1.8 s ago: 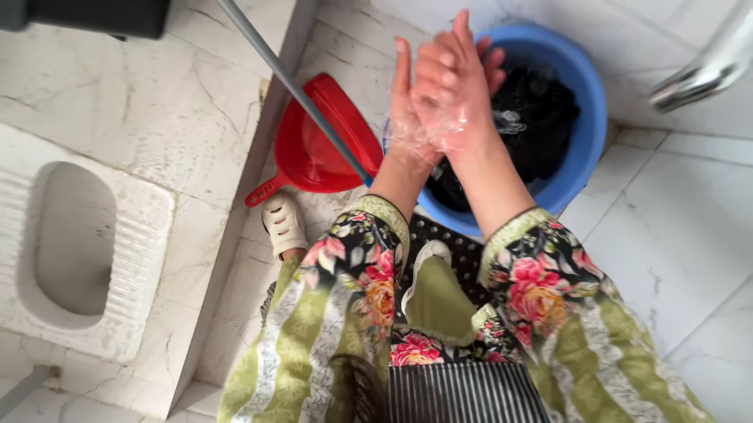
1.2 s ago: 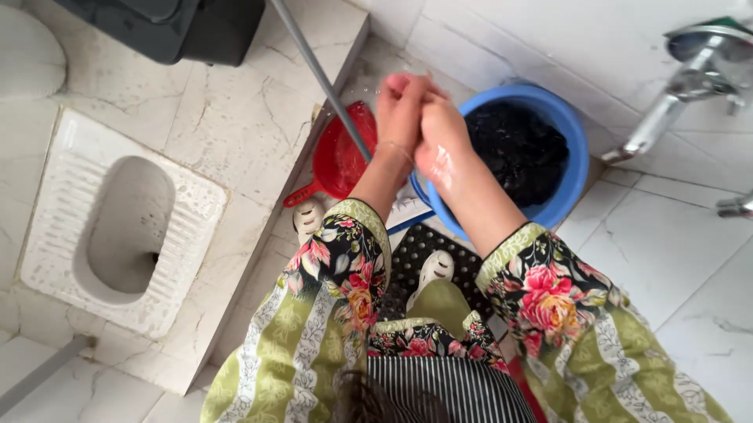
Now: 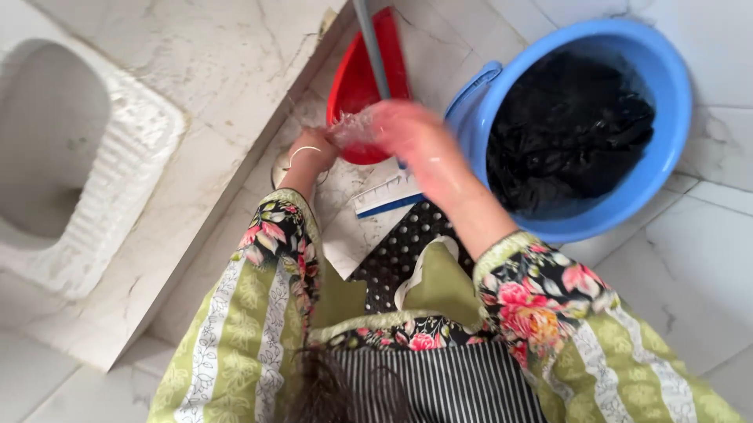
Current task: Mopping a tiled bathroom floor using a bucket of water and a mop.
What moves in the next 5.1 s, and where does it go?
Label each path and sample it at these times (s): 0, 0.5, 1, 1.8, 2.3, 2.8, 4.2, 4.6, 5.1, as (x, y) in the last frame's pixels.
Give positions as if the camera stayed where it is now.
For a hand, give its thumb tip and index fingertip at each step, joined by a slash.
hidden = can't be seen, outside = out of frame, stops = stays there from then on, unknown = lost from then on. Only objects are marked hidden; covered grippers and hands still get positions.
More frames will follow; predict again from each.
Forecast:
red plastic dustpan: (365, 92) (360, 150) (368, 154) (384, 100) (343, 76) (406, 60) (372, 80) (365, 106) hidden
left hand: (333, 143)/(331, 145) (330, 202)/(338, 193) (339, 192)/(339, 205) (343, 169)/(345, 179) (312, 146)/(308, 158) (383, 142)/(365, 142) (403, 167)/(405, 171) (474, 358)/(432, 284) outside/(304, 405)
right hand: (392, 118)/(383, 107) (559, 69)/(536, 64) (531, 69)/(526, 65) (391, 188)/(348, 147) (454, 142)/(425, 153) (548, 49)/(555, 57) (442, 164)/(424, 197) (424, 273)/(422, 262) unknown

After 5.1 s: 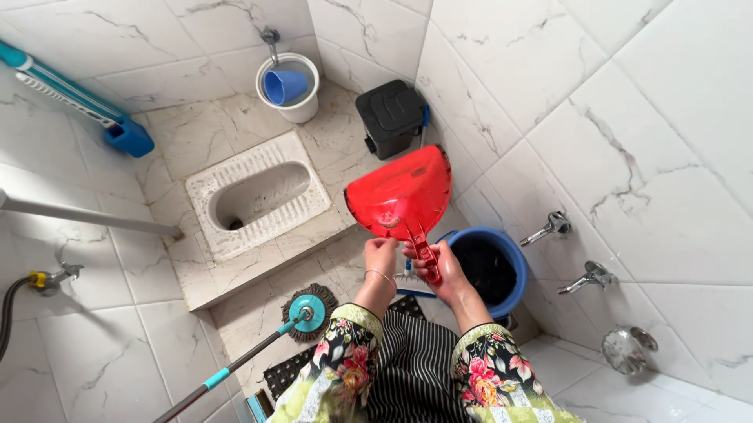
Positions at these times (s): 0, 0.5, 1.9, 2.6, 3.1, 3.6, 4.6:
red plastic dustpan: (401, 196) (394, 189) (467, 185) (523, 209) (511, 208) (518, 253) outside
left hand: (395, 241)/(389, 242) (405, 232)/(403, 234) (440, 240)/(446, 244) (476, 252)/(482, 258) (518, 250)/(511, 273) (509, 297)/(490, 313) outside
right hand: (429, 243)/(413, 244) (414, 235)/(403, 247) (465, 243)/(470, 248) (508, 265)/(511, 273) (509, 271)/(516, 273) (483, 300)/(476, 307) outside

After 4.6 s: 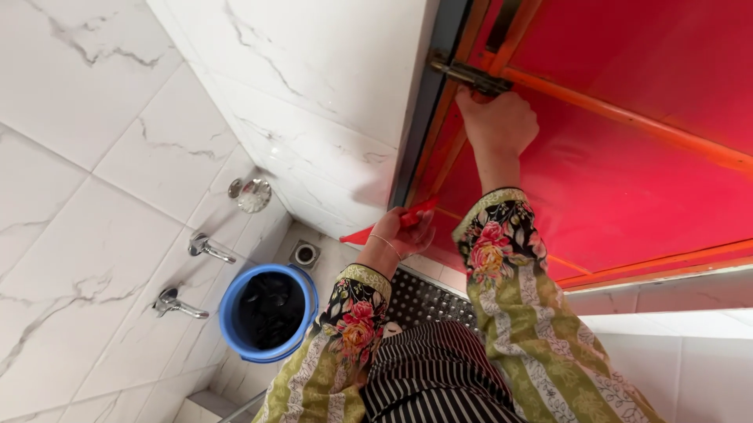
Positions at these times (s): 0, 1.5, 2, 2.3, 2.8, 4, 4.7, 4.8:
red plastic dustpan: (379, 228) (317, 271) (345, 306) (382, 302) (436, 283) (458, 266) (471, 227) (471, 245)
red and grey door: (612, 135) (568, 245) (666, 345) (623, 375) stops
left hand: (405, 211)/(414, 213) (340, 263)/(348, 267) (382, 301)/(391, 308) (397, 319)/(398, 325) (415, 290)/(410, 306) (464, 228)/(465, 234) (478, 214)/(475, 220) (475, 217)/(472, 223)
right hand: (460, 91)/(490, 118) (426, 262)/(474, 289) (404, 352)/(396, 362) (409, 312)/(393, 320) (430, 311)/(430, 317) (460, 287)/(465, 288) (459, 245)/(462, 258) (465, 264)/(469, 268)

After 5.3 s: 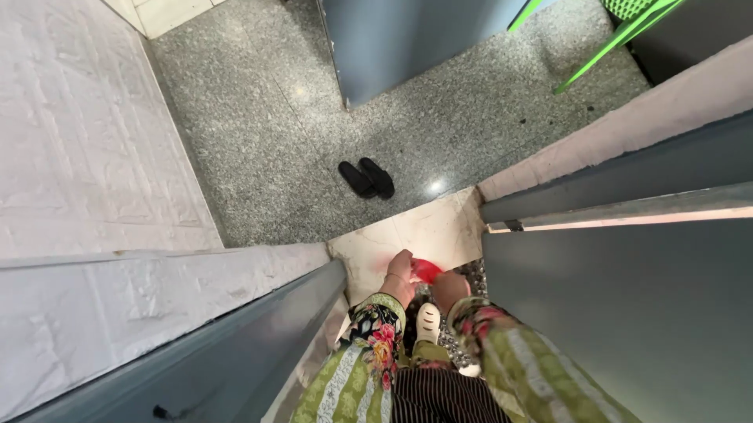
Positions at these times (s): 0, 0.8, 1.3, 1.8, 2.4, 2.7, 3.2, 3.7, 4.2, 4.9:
red plastic dustpan: (424, 270) (361, 193) (362, 218) (372, 215) stops
red and grey door: (635, 311) (635, 311) (635, 311) (635, 311) (635, 311) (635, 311) (635, 311) (635, 311) (674, 330) (723, 398)
left hand: (413, 252)/(417, 258) (375, 216)/(377, 221) (359, 215)/(367, 219) (368, 224)/(374, 229) (390, 229)/(393, 233) (403, 235)/(409, 238) (487, 224)/(488, 224) outside outside outside
right hand: (444, 291)/(444, 293) (386, 216)/(391, 206) (369, 210)/(376, 216) (377, 215)/(382, 221) (412, 202)/(409, 207) (444, 204)/(445, 218) (506, 235)/(504, 239) outside outside outside

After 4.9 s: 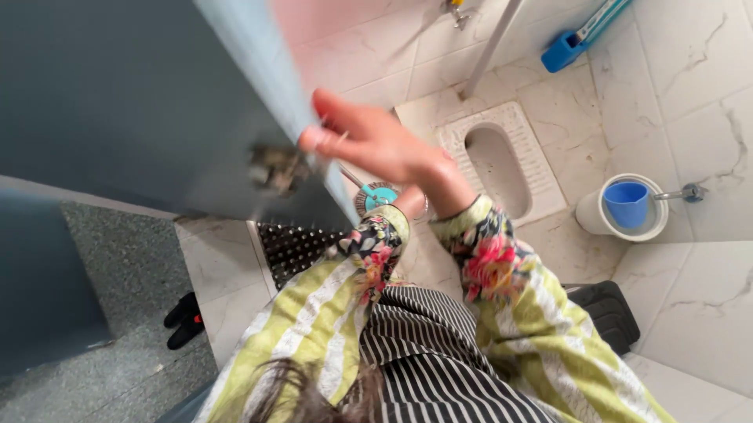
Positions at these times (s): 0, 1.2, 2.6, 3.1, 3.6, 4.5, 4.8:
red and grey door: (165, 112) (72, 329) (72, 329) (106, 362) (102, 311) (101, 368) (118, 280)
light blue floor squeegee: hidden (224, 107) (270, 155) (284, 215) (316, 306) (306, 351) (304, 350)
left hand: (443, 173)/(444, 178) (300, 166)/(306, 167) (249, 185)/(259, 187) (248, 275)/(259, 293) (208, 392)/outside (203, 397)/(195, 380) (270, 372)/(289, 351)
right hand: (308, 137)/(315, 125) (276, 123)/(266, 133) (299, 172)/(285, 168) (293, 203)/(295, 204) (312, 298)/(323, 296) (296, 362)/(303, 356) (288, 343)/(286, 338)

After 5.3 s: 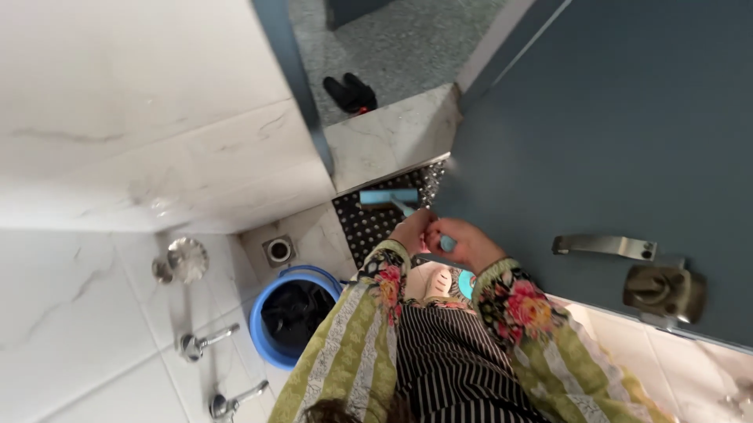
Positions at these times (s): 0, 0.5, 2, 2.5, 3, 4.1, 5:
light blue floor squeegee: (407, 211) (433, 137) (414, 175) (426, 138) (421, 170) (385, 161) (411, 179)
left hand: (441, 224)/(437, 228) (446, 185)/(444, 178) (446, 191)/(436, 179) (448, 163)/(438, 155) (449, 201)/(437, 189) (411, 199)/(397, 187) (430, 187)/(415, 193)
right hand: (427, 230)/(430, 227) (439, 172)/(437, 167) (427, 210)/(427, 200) (440, 177)/(435, 175) (438, 212)/(431, 211) (402, 197)/(398, 190) (437, 193)/(439, 191)

